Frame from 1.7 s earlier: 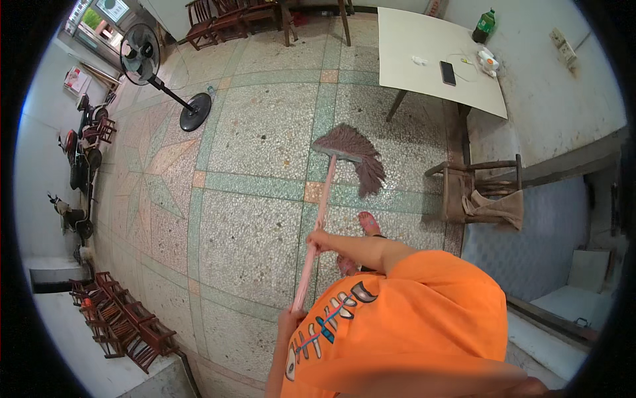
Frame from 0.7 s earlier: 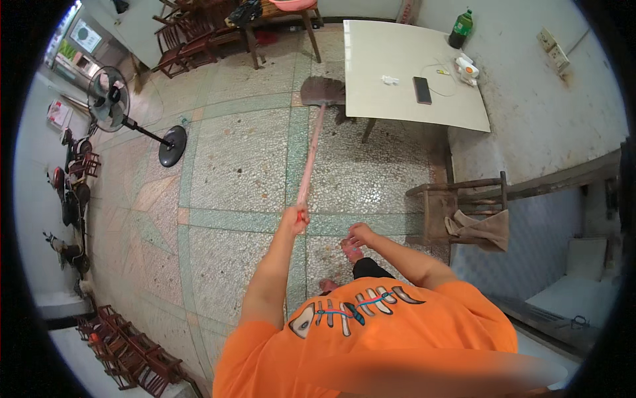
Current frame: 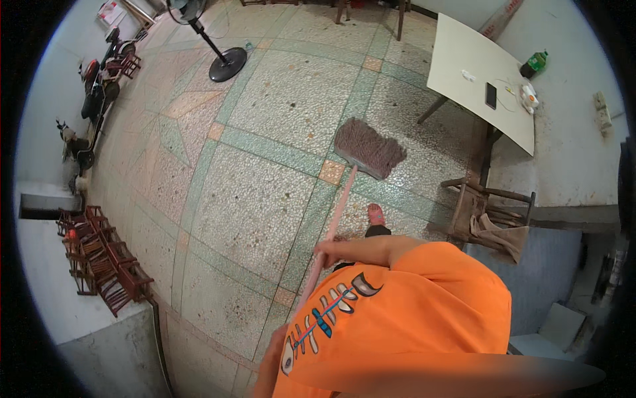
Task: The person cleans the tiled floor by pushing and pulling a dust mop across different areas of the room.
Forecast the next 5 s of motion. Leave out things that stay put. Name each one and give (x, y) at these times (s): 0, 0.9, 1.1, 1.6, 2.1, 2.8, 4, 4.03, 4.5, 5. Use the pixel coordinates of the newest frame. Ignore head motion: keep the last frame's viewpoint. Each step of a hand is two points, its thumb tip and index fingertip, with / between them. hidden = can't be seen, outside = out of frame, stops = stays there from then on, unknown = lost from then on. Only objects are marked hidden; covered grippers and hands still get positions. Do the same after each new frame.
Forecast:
dust mop with pink handle: (345, 194) (336, 111) (347, 79) (341, 87) (312, 172) (294, 165) (302, 113) (300, 119) (293, 194) (292, 181)
left hand: (295, 319)/(299, 317) (309, 187)/(314, 193) (325, 131)/(328, 136) (305, 146)/(310, 151) (277, 295)/(282, 302) (278, 275)/(286, 281) (287, 195)/(292, 199) (287, 204)/(292, 208) (275, 311)/(281, 314) (263, 317)/(268, 316)
right hand: (315, 252)/(317, 258) (323, 162)/(323, 164) (346, 155)/(344, 156) (346, 169)/(344, 173) (299, 228)/(303, 237) (293, 228)/(297, 233) (331, 186)/(329, 186) (327, 190)/(325, 189) (299, 269)/(290, 266) (305, 253)/(302, 252)

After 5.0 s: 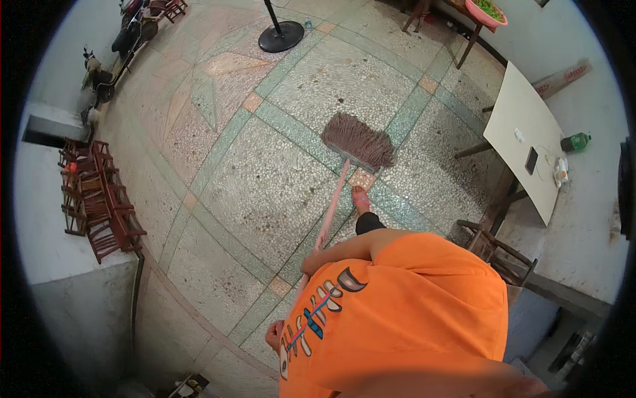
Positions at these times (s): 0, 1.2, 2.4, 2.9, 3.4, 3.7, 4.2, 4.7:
dust mop with pink handle: (339, 188) (376, 98) (434, 28) (425, 40) (386, 75) (388, 72) (430, 55) (454, 61)
left hand: (277, 320)/(283, 320) (293, 175)/(294, 177) (408, 42)/(409, 47) (377, 65)/(375, 72) (297, 108)/(295, 120) (283, 88)/(280, 101) (357, 32)/(351, 37) (419, 66)/(415, 69)
right hand: (327, 261)/(323, 258) (337, 155)/(330, 149) (429, 101)/(430, 95) (404, 92)/(402, 85) (342, 125)/(334, 122) (332, 114)/(328, 112) (387, 70)/(386, 66) (428, 86)/(431, 82)

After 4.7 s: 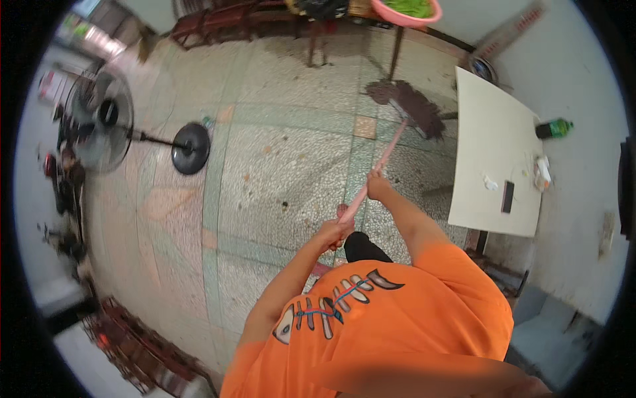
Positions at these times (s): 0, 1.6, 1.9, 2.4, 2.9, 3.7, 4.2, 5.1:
dust mop with pink handle: (391, 148) (241, 216) (211, 168) (220, 126) (228, 216) (253, 287) (276, 243) (278, 281)
left hand: (350, 222)/(346, 228) (270, 329)/(272, 329) (220, 246)/(221, 253) (236, 176)/(239, 181) (244, 305)/(249, 305) (249, 397)/(246, 395) (215, 343)/(209, 339) (208, 352)/(211, 352)
right hand: (369, 190)/(370, 177) (263, 279)/(258, 275) (278, 241)/(273, 238) (307, 239)/(305, 231) (286, 265)/(281, 260) (273, 324)/(271, 322) (271, 275)/(269, 269) (279, 283)/(278, 279)

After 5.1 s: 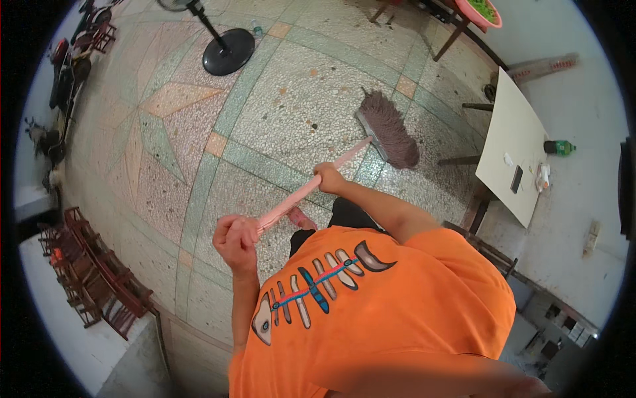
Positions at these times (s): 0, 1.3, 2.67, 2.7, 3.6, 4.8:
dust mop with pink handle: (350, 154) (331, 227) (284, 272) (278, 272) (331, 309) (304, 329)
left hand: (237, 224)/(242, 225) (217, 327)/(209, 325) (210, 357)/(214, 358) (206, 360)/(209, 361) (224, 362)/(226, 361) (216, 371)/(218, 369)
right hand: (317, 182)/(317, 177) (288, 246)/(285, 240) (263, 272)/(260, 267) (258, 275)/(254, 270) (286, 297)/(285, 291) (269, 308)/(269, 304)

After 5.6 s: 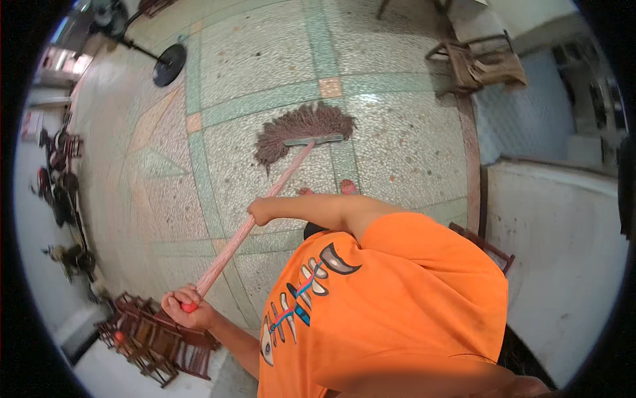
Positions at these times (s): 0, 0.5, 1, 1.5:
dust mop with pink handle: (292, 169) (406, 149) (424, 178) (307, 221)
left hand: (170, 302)/(171, 294) (293, 158)/(301, 153) (356, 174)/(360, 172) (225, 299)/(225, 294)
right hand: (260, 221)/(256, 218) (353, 161)/(354, 157) (390, 179)/(391, 177) (298, 222)/(297, 220)

